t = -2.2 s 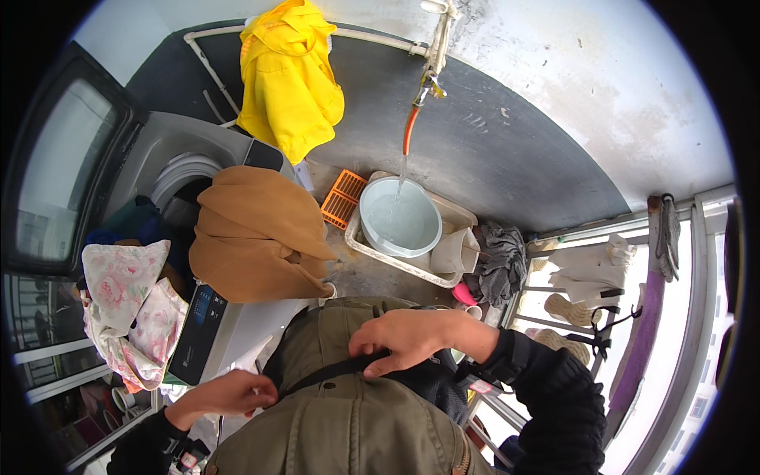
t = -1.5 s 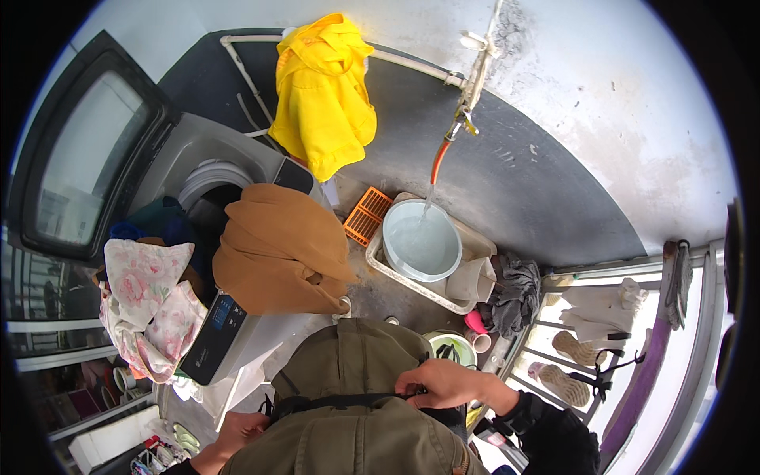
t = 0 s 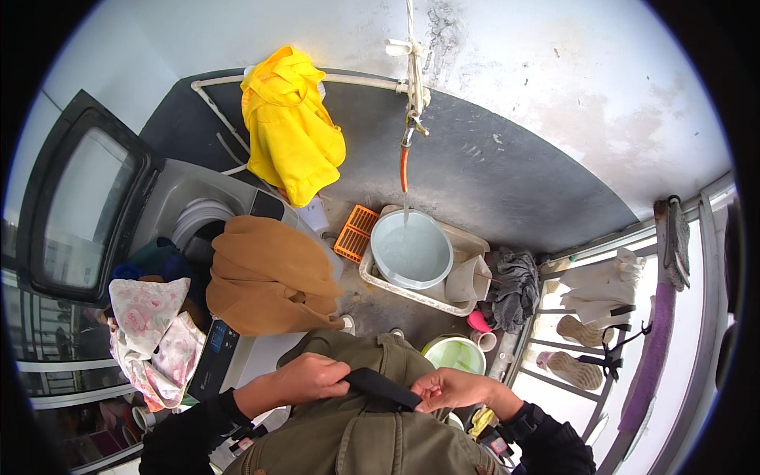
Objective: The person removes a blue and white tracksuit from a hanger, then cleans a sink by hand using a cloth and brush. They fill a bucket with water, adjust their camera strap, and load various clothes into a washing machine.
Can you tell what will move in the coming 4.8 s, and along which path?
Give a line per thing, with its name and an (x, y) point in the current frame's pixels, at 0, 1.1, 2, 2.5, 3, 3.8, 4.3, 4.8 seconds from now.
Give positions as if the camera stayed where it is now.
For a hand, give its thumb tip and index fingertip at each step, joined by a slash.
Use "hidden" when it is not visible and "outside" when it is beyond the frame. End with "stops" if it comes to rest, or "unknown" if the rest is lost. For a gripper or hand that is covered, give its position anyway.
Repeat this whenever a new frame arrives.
left hand: (340, 387)/(334, 382) (296, 406)/(293, 391) (290, 405)/(292, 400) (221, 332)/(218, 314) (178, 346)/(179, 345) (145, 440)/(147, 440) (219, 420)/(225, 403) (267, 441)/(273, 426)
right hand: (413, 411)/(409, 410) (422, 434)/(422, 418) (430, 418)/(438, 400) (435, 448)/(430, 447) (444, 465)/(439, 463) (440, 376)/(427, 368) (230, 403)/(235, 405) (245, 379)/(237, 379)

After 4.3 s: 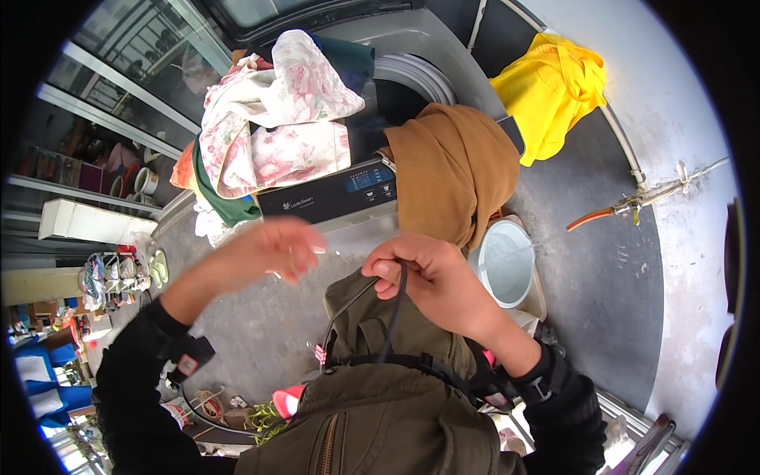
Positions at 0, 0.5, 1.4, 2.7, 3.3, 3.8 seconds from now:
left hand: (307, 263)/(325, 250) (314, 321)/(330, 308) (357, 312)/(365, 307) (366, 338)/(365, 337) (367, 303)/(372, 295) (545, 327)/(550, 323)
right hand: (373, 264)/(367, 268) (403, 251)/(394, 244) (421, 269)/(420, 261) (383, 346)/(388, 311) (493, 338)/(492, 304) (473, 440)/(479, 428)

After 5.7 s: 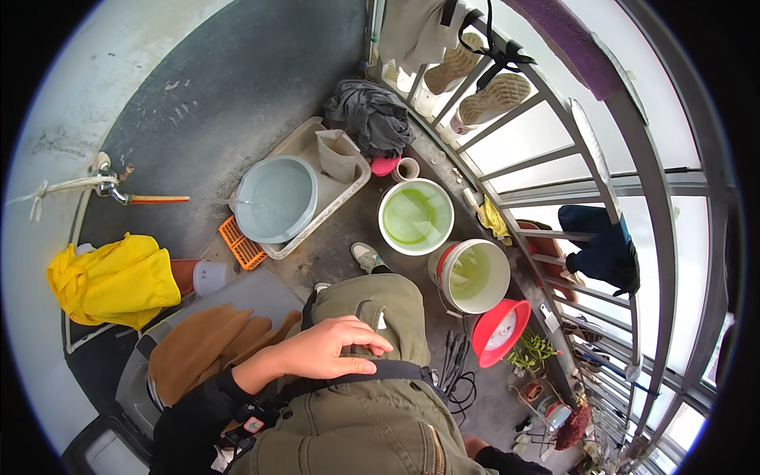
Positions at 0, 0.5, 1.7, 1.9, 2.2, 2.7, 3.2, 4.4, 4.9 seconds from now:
left hand: (374, 370)/(388, 349) (366, 356)/(385, 336) (426, 329)/(425, 332) (420, 329)/(423, 332) (412, 335)/(417, 335) (393, 372)/(379, 351) (400, 374)/(392, 356) (405, 359)/(403, 350) (289, 263)/(293, 256)
right hand: (449, 439)/(452, 442) (604, 324)/(600, 328) (458, 333)/(442, 336) (452, 370)/(435, 370) (457, 375)/(451, 373) (427, 362)/(417, 344) (430, 344)/(418, 334) (425, 360)/(413, 357) (415, 304)/(407, 290)

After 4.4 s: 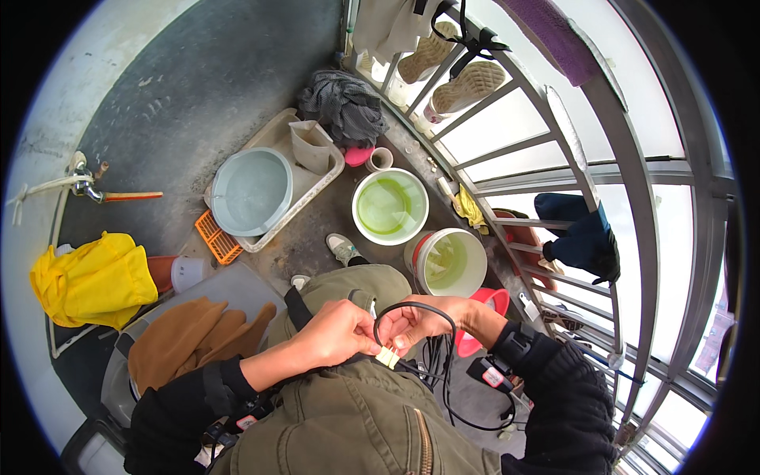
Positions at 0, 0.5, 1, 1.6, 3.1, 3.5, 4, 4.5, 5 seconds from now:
light blue plastic basin: (252, 191) (252, 191) (252, 191) (252, 191) (252, 191) (259, 195) (253, 191) (253, 195) (372, 262)
metal tap handle: (84, 186) (84, 186) (84, 186) (92, 187) (76, 319) hidden hidden hidden hidden
left hand: (374, 349)/(371, 340) (256, 254)/(260, 248) (112, 226)/(109, 224) (99, 178)/(84, 189) (199, 232)/(198, 232) (223, 223)/(226, 226) (209, 227)/(214, 223) (188, 245)/(194, 239) (270, 236)/(282, 232)
right hand: (394, 350)/(382, 347) (383, 293)/(375, 279) (350, 163)/(336, 154) unknown

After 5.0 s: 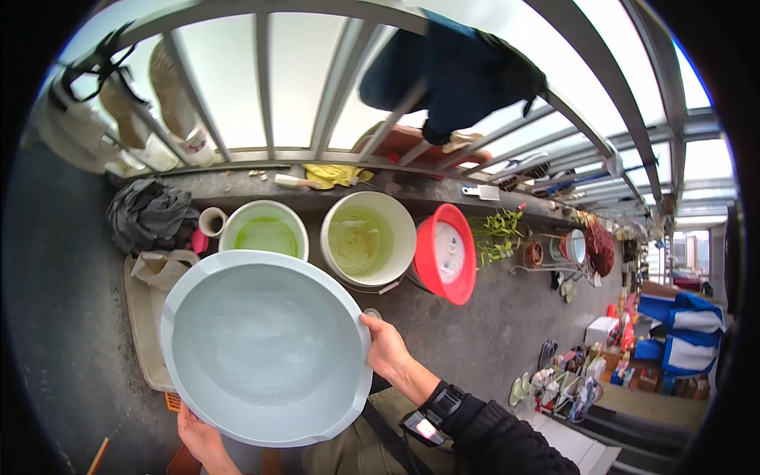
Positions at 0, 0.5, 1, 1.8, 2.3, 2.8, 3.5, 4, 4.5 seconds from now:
light blue plastic basin: (266, 347) (498, 322) (534, 338) (510, 336) stops
left hand: (182, 405)/(187, 391) (441, 283)/(443, 282) (532, 293)/(528, 297) (521, 307)/(517, 304) (516, 307)/(515, 304) (514, 362)/(510, 362) (481, 460)/(475, 462) outside outside
right hand: (364, 314)/(348, 318) (516, 361)/(510, 354) (523, 383)/(522, 375) (487, 370)/(485, 363) (492, 383)/(484, 385) (497, 421)/(488, 427) outside outside outside

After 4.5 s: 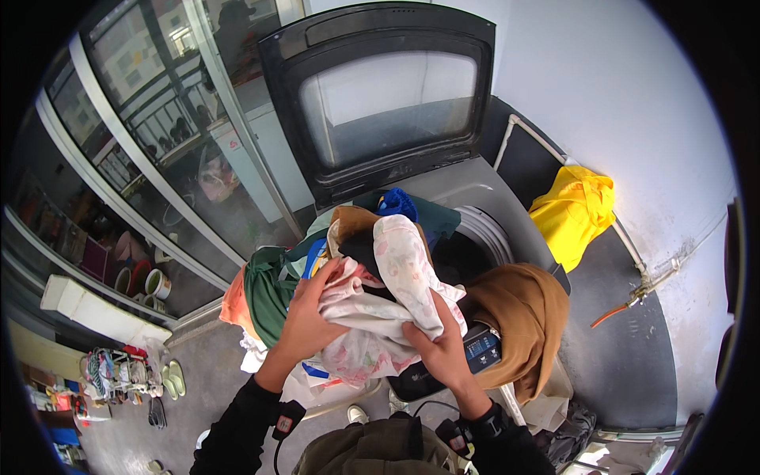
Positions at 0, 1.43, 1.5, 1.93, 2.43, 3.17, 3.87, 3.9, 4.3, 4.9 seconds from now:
white floral cloth: (386, 309) (428, 341) (433, 342) (452, 355) (277, 313) (158, 362) (167, 404) (168, 400) (214, 466) (316, 426)
black garment: (360, 247) (372, 292) (374, 295) (347, 338) (155, 466) (207, 470) (152, 458) (153, 454) (164, 442) (299, 396)
small pink striped cloth: (346, 277) (225, 457) stops
left hand: (355, 328)/(335, 260) (381, 354)/(340, 292) (370, 360)/(342, 309) (261, 368)/(269, 365) unknown
right hand: (409, 326)/(418, 286) (461, 338)/(453, 305) (474, 335)/(465, 307) (538, 319)/(522, 299) (263, 310)/(218, 305) (77, 304)/(74, 297) (142, 462)/(127, 433) (137, 455)/(127, 433) outside (333, 371)/(327, 343)

